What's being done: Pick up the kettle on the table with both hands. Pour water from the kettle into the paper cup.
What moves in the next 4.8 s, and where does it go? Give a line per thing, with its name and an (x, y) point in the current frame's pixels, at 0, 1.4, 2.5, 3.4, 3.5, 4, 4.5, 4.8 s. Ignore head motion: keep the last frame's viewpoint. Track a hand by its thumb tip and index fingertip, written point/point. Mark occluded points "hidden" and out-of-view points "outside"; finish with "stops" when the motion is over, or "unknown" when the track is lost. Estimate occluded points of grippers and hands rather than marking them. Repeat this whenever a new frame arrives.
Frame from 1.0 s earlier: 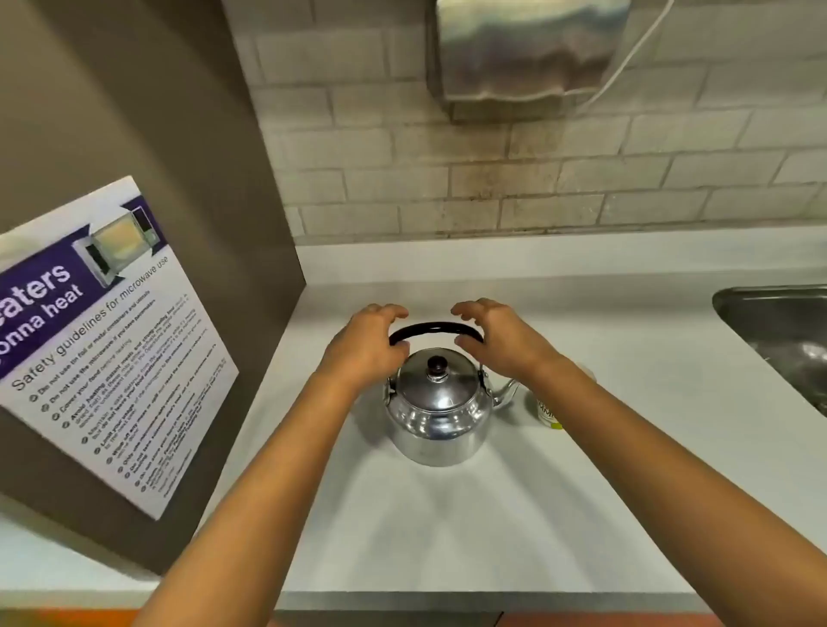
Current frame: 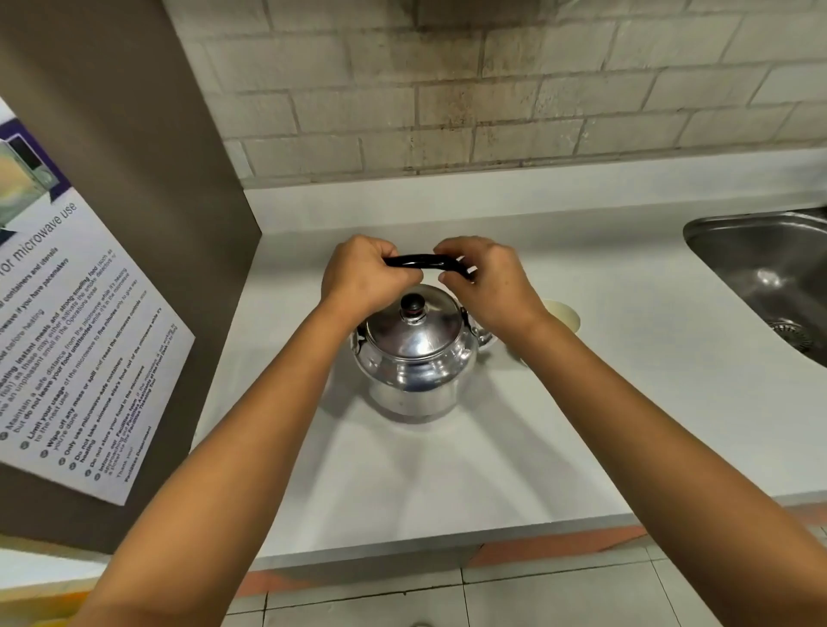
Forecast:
silver kettle with black handle: (413, 349) (450, 318) (455, 302) (467, 292) stops
left hand: (412, 277)/(399, 285) (457, 248)/(451, 256) (498, 231)/(480, 235) (521, 222)/(502, 221) (521, 220)/(503, 219) (522, 219)/(514, 217) (521, 214)/(513, 212) (524, 214)/(517, 211)
right hand: (445, 275)/(432, 248) (458, 360)/(482, 309) (455, 346)/(488, 306) (461, 337)/(489, 299) (461, 336)/(489, 299) (457, 330)/(486, 295) (455, 325)/(485, 290) (457, 323)/(485, 289)

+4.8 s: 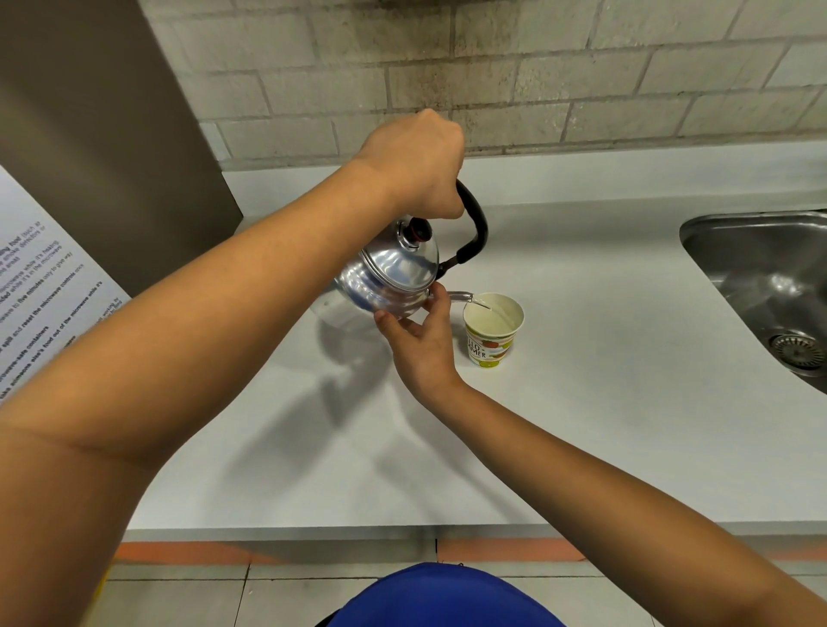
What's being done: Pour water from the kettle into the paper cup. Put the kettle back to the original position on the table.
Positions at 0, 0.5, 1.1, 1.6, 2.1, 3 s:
silver kettle with black handle: (388, 273) (387, 273) (387, 273) (355, 289) (347, 318) (350, 335)
left hand: (444, 198)/(427, 194) (445, 197)/(429, 195) (444, 198)/(427, 196) (383, 210)/(365, 217) (348, 243)/(336, 248) (342, 268)/(333, 274)
right hand: (378, 311)/(419, 278) (376, 312)/(418, 280) (374, 312)/(416, 279) (360, 334)/(405, 290) (397, 248)/(411, 216) (379, 262)/(370, 254)

